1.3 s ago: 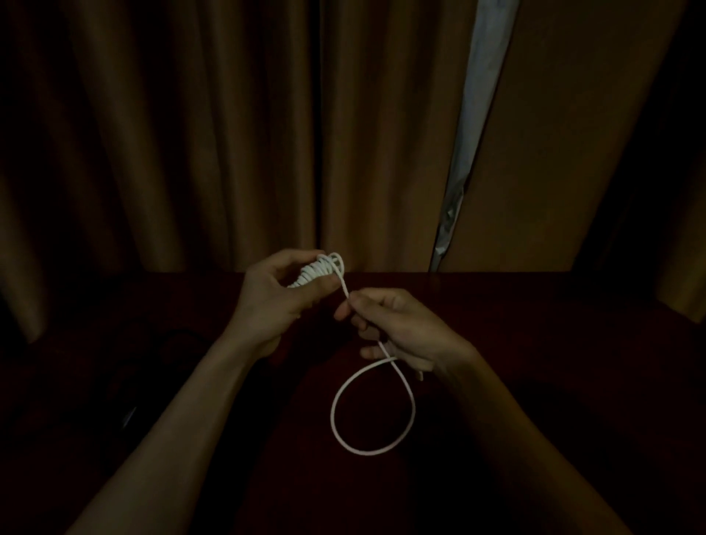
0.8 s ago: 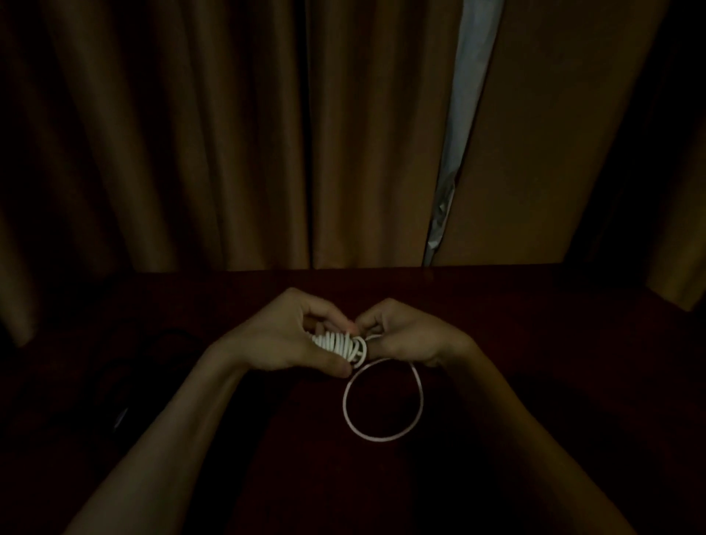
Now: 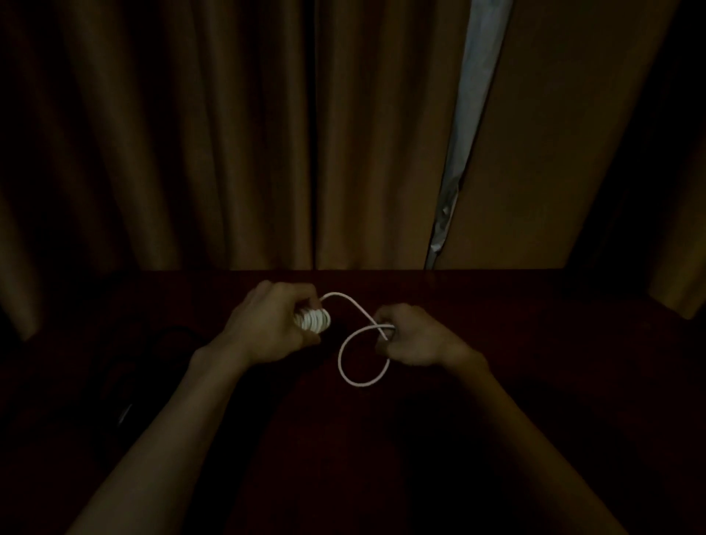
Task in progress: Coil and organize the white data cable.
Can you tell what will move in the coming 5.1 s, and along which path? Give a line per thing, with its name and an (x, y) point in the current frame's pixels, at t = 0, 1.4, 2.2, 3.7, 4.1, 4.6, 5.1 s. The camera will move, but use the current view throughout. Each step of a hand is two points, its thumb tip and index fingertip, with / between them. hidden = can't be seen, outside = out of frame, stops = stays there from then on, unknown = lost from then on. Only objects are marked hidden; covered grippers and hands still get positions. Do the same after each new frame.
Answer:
white data cable: (316, 320) (322, 283) (332, 304) (334, 268) (347, 291) (359, 288) (343, 273)
left hand: (321, 341)/(318, 311) (335, 293)/(329, 259) (353, 274)/(362, 289) (343, 267)/(353, 252) (359, 274)/(369, 283) (368, 295)/(369, 269) (351, 278)/(364, 259)
right hand: (376, 345)/(369, 333) (341, 278)/(338, 309) (356, 312)/(340, 251) (365, 278)/(350, 269) (362, 281)/(348, 269) (358, 260)/(354, 283) (380, 247)/(352, 266)

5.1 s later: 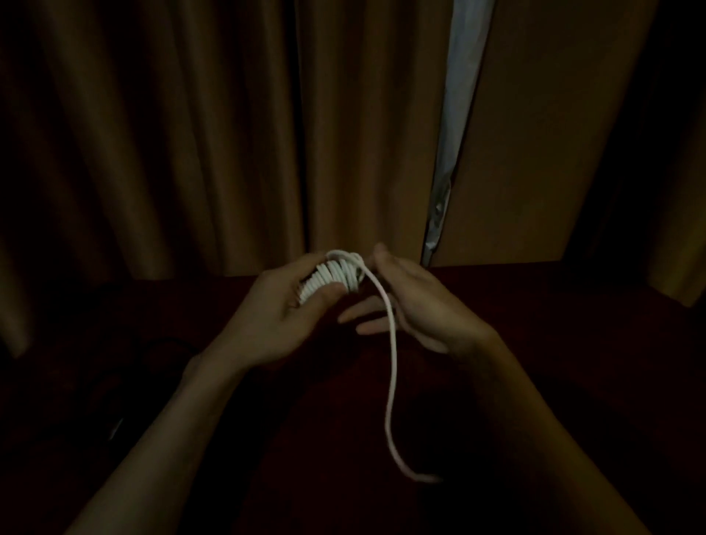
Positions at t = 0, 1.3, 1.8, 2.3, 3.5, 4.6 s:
white data cable: (331, 277) (341, 286) (326, 277) (338, 303) (339, 266) (350, 277)
left hand: (339, 282)/(352, 261) (357, 299)/(364, 278) (330, 251)/(348, 269) (344, 263)/(379, 291) (356, 263)/(367, 267) (358, 288)/(356, 246)
right hand: (367, 249)/(340, 269) (353, 258)/(362, 289) (363, 259)/(355, 267) (349, 303)/(337, 278) (353, 280)/(339, 255) (355, 248)/(343, 230)

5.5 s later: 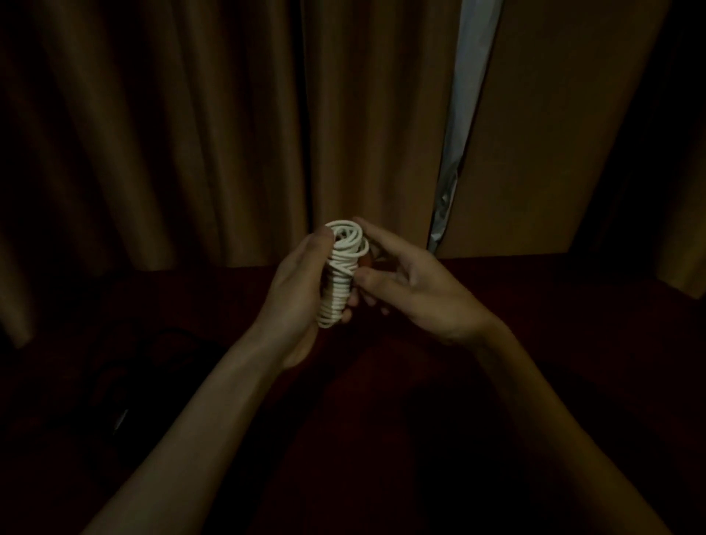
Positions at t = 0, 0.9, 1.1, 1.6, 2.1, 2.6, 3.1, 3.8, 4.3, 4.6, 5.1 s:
white data cable: (341, 271) (331, 254) (338, 251) (325, 255) (323, 261) (325, 267) (343, 262) (344, 270) (340, 267) (338, 273) (337, 267)
left hand: (329, 228)/(357, 237) (305, 225)/(332, 216) (312, 222)/(335, 210) (294, 220)/(326, 219) (281, 224)/(326, 233) (293, 219)/(333, 235) (328, 219)/(357, 230) (334, 234)/(360, 244) (324, 234)/(351, 256) (343, 264)/(355, 238) (344, 269)/(335, 242)
right hand: (354, 273)/(354, 219) (353, 249)/(344, 237) (362, 238)/(354, 221) (354, 244)/(342, 225) (345, 252)/(337, 245) (340, 257)/(335, 250) (358, 241)/(362, 222) (351, 259)/(355, 224) (351, 251)/(351, 224) (361, 253)/(350, 225) (358, 270)/(364, 230)

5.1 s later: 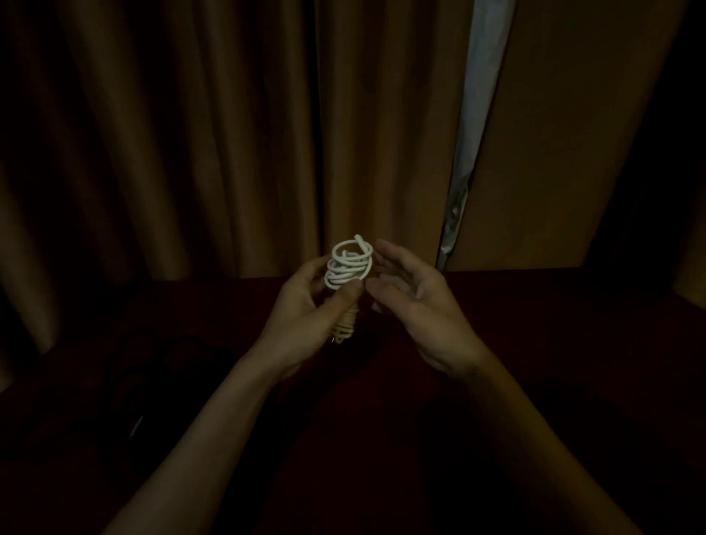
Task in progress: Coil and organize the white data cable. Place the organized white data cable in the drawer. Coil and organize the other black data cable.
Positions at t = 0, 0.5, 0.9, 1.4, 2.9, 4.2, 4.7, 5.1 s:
white data cable: (347, 280) (308, 292) outside outside outside hidden hidden hidden
black data cable: (169, 402) (169, 402) (169, 402) (169, 402) (169, 402) (280, 363) (304, 349) (307, 352)
left hand: (354, 282)/(346, 256) (339, 331)/(309, 284) outside outside outside (293, 392)/(265, 325) (301, 366)/(279, 369) (274, 352)/(272, 324)
right hand: (368, 284)/(374, 244) (302, 386)/(308, 293) outside outside outside (292, 398)/(304, 336) (402, 334)/(400, 341) (358, 346)/(377, 306)

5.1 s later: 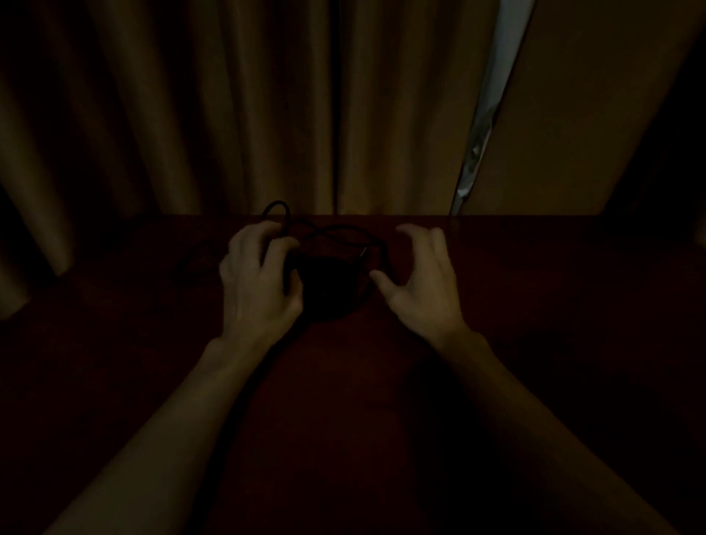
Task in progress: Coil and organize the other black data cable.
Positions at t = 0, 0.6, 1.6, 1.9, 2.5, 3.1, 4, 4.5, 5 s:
black data cable: (324, 276) (315, 269) (322, 280) (321, 289) (322, 289) (327, 287) (345, 274) (371, 268) (386, 269)
left hand: (293, 272)/(292, 244) (333, 279)/(319, 323) (322, 296)/(329, 267) (301, 282)/(313, 270) (304, 289)/(313, 277) (320, 291)/(320, 266) (320, 158)/(342, 171) (275, 155)/(297, 162) (291, 136)/(314, 149)
right hand: (377, 269)/(397, 229) (357, 288)/(383, 248) (365, 285)/(373, 263) (397, 277)/(417, 242) (351, 304)/(347, 272) (369, 304)/(372, 290) (328, 236)/(324, 195) (445, 207)/(442, 213) (312, 243)/(318, 260)

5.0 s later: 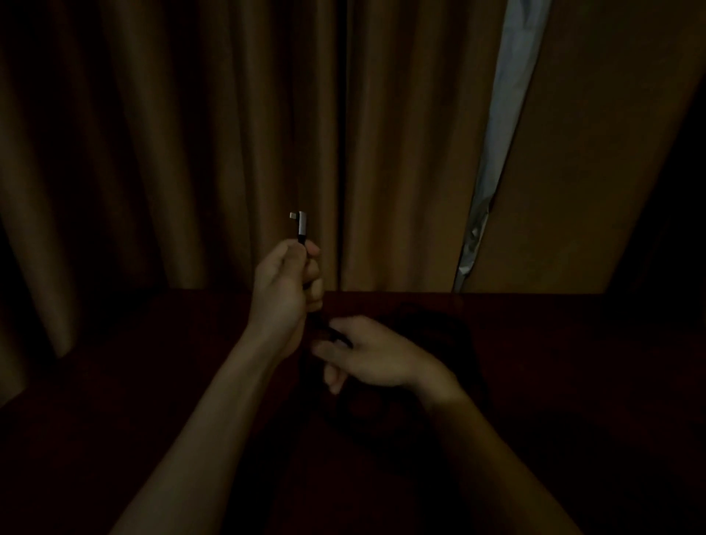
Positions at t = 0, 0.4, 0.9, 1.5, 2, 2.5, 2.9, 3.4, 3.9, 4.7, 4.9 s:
black data cable: (386, 381) (386, 371) (389, 369) (388, 371) (398, 369) (403, 364) (399, 379) (401, 373) (433, 383) (448, 382) (446, 383)
left hand: (296, 243)/(317, 256) (350, 280)/(353, 298) (351, 275)/(350, 298) (312, 250)/(326, 275) (356, 261)/(369, 244) (266, 238)/(291, 262) (336, 274)/(351, 289) (343, 263)/(367, 281) (350, 271)/(374, 275) (322, 258)/(334, 247) (313, 256)/(308, 238)
right hand: (312, 345)/(318, 360) (356, 310)/(355, 324) (358, 291)/(358, 302) (342, 285)/(327, 302) (365, 263)/(344, 277) (308, 346)/(312, 345) (345, 323)/(356, 333) (370, 291)/(362, 283) (377, 249)/(364, 272) (328, 286)/(305, 271) (314, 290)/(312, 271)

